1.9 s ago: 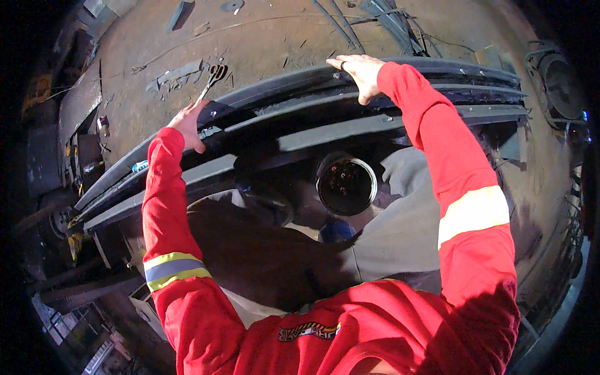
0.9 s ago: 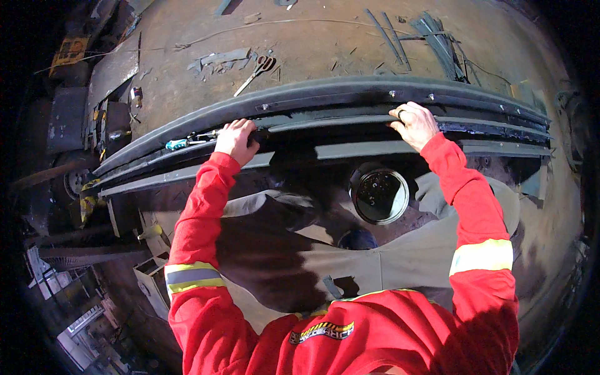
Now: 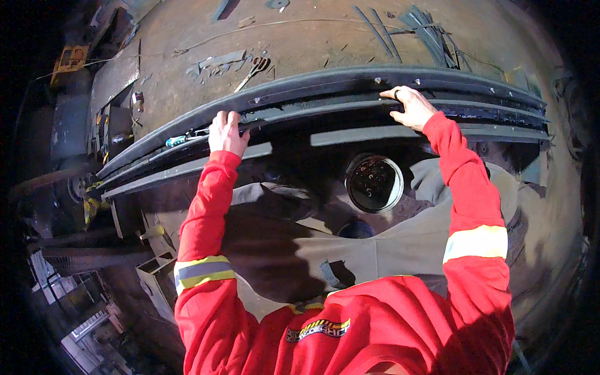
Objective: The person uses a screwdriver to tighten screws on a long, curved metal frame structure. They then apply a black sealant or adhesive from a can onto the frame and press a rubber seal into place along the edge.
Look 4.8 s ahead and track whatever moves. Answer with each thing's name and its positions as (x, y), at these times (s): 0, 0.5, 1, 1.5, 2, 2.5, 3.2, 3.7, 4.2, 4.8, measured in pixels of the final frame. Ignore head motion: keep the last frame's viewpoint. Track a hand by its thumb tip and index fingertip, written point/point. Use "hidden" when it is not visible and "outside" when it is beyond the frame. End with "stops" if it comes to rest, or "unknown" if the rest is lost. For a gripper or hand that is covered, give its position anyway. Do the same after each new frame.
long grey metal strip with black rubber seal: (317, 109) (316, 107) (321, 104) (322, 103) (319, 104) (344, 101) stops
left hand: (246, 132)/(238, 122) (256, 126)/(257, 131) (252, 125)/(252, 129) (249, 123)/(249, 132) (237, 131)/(243, 140) (305, 188)/(301, 183) (278, 101)/(270, 100) (317, 101)/(320, 92) (314, 105)/(315, 96) (317, 105)/(317, 96)
right hand: (392, 111)/(383, 94) (392, 109)/(380, 93) (394, 107)/(381, 94) (389, 114)/(395, 104) (380, 107)/(378, 110) (377, 112)/(376, 113) (372, 183)/(376, 188) (365, 176)/(368, 174) stops

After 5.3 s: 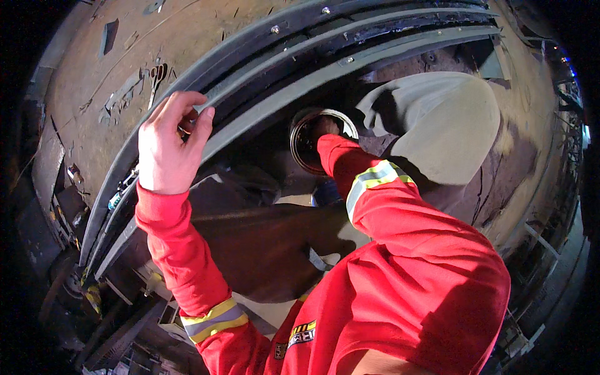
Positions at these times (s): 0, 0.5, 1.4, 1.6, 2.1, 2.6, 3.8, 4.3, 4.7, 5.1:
right hand: (314, 123)/(318, 122) (307, 125)/(315, 122) (310, 129)/(316, 124) (308, 127)/(313, 123) (311, 128)/(312, 124) (307, 129)/(308, 124) (309, 127)/(309, 123) (305, 129)/(304, 124) (305, 127)/(303, 122) unknown

